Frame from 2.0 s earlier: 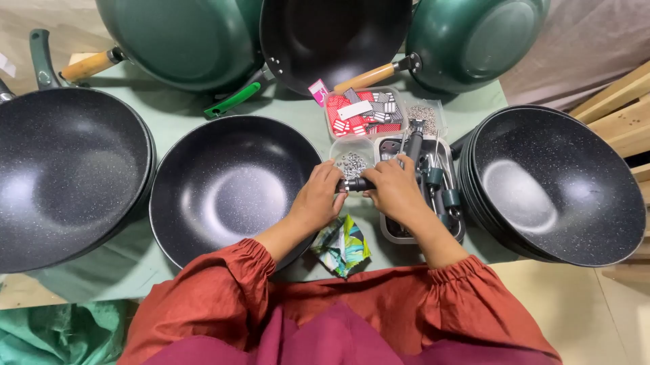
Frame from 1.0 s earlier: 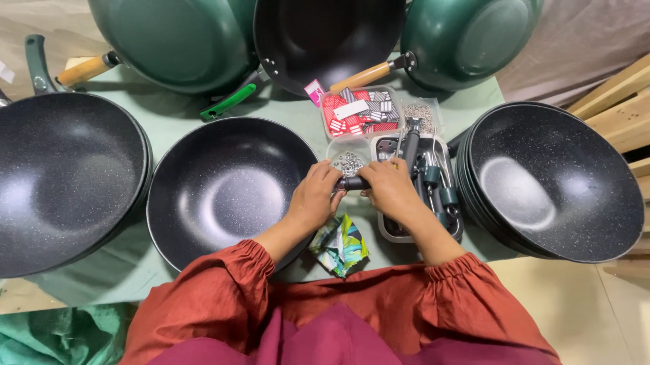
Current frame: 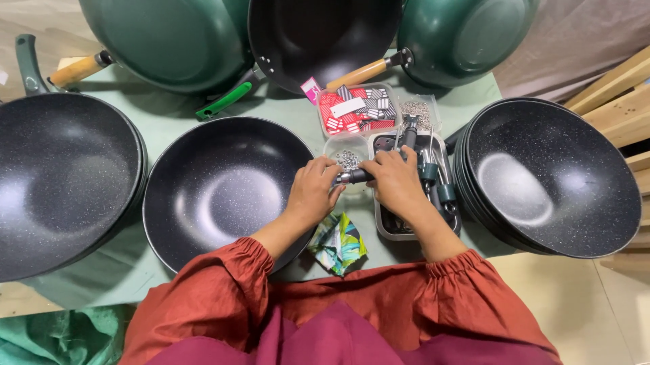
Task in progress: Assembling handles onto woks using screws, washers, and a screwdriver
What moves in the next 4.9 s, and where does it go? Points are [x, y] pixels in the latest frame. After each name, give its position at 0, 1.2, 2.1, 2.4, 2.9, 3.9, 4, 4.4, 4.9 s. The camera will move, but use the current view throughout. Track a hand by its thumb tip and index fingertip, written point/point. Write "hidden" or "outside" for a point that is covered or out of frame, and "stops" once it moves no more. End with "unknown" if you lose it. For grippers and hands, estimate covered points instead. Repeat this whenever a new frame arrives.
right hand: [369, 185]/[365, 169] [358, 188]/[352, 171] [359, 187]/[356, 172] [367, 187]/[364, 170] [358, 187]/[356, 171] [368, 186]/[364, 170] [372, 185]/[367, 167] [357, 186]/[353, 171] [364, 185]/[359, 170]

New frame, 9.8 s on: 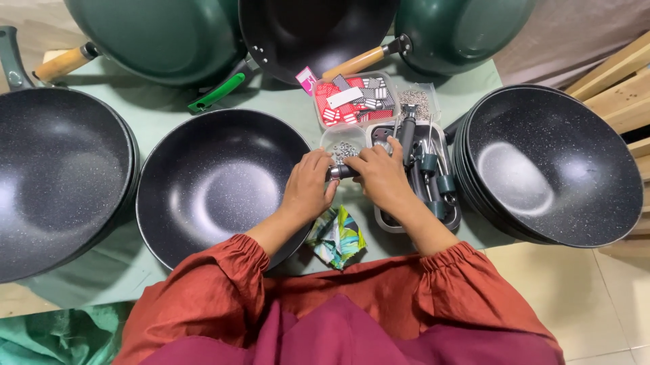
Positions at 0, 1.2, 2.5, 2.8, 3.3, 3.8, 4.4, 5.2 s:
black cylindrical handle grip: [356, 169] [360, 168] [364, 167] [370, 164] stops
long eye bolt with green end cap: [429, 162] [429, 162] [429, 162] [429, 162] [429, 162] [429, 161] [425, 151] [426, 137]
left hand: [337, 183]/[332, 166] [336, 182]/[332, 166] [339, 183]/[336, 163] [338, 182]/[336, 161] [344, 178]/[338, 153] [342, 182]/[338, 157] stops
right hand: [355, 179]/[350, 163] [362, 179]/[356, 163] [352, 172]/[354, 158] [414, 139]/[406, 132] [446, 143]/[429, 136] [415, 163]/[421, 149] [420, 141]/[412, 132] [421, 122]/[418, 111]

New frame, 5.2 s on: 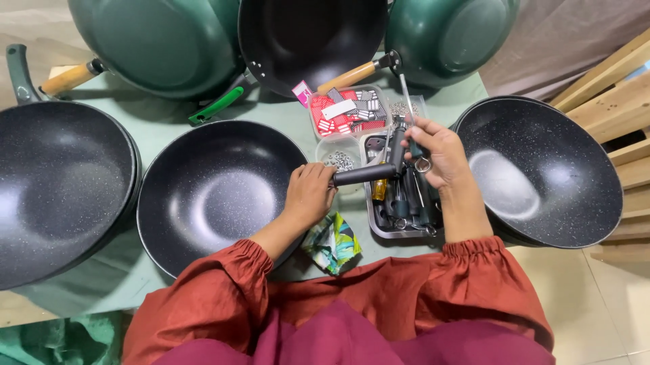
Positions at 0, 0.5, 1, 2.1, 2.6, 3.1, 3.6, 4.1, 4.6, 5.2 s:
black cylindrical handle grip: [365, 174] [363, 175] [364, 177] [358, 154] [365, 171] [364, 173] stops
long eye bolt with green end cap: [416, 145] [402, 145] [414, 134] [461, 124] [406, 163] [402, 167] stops
left hand: [335, 192]/[333, 171] [335, 193]/[334, 170] [337, 193]/[336, 174] [336, 174]/[331, 157] [340, 188]/[337, 170] [340, 190]/[337, 173] stops
right hand: [411, 131]/[408, 121] [399, 127]/[397, 128] [407, 132]/[403, 124] [445, 127]/[437, 134] [402, 169]/[395, 150] [398, 180]/[397, 160] [397, 180]/[394, 159] [397, 183]/[395, 162] [399, 184]/[397, 163] [405, 178]/[407, 159]

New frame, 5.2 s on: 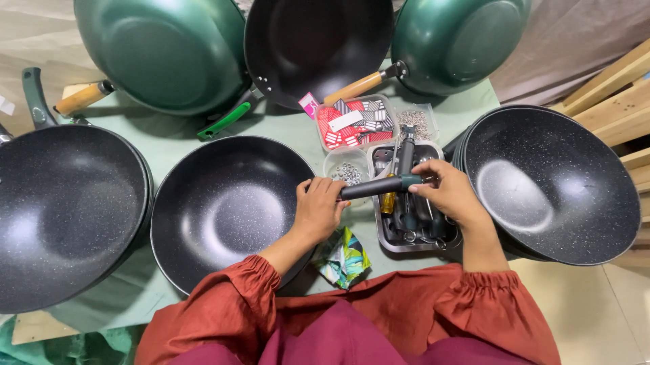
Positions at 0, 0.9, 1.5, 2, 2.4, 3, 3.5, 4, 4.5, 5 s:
right hand: [413, 191]/[415, 171] [411, 179]/[423, 167] [413, 190]/[409, 172] [411, 191]/[408, 168] [400, 194]/[400, 167] [400, 197]/[400, 170] [401, 193]/[401, 169] [402, 188]/[402, 170] stops

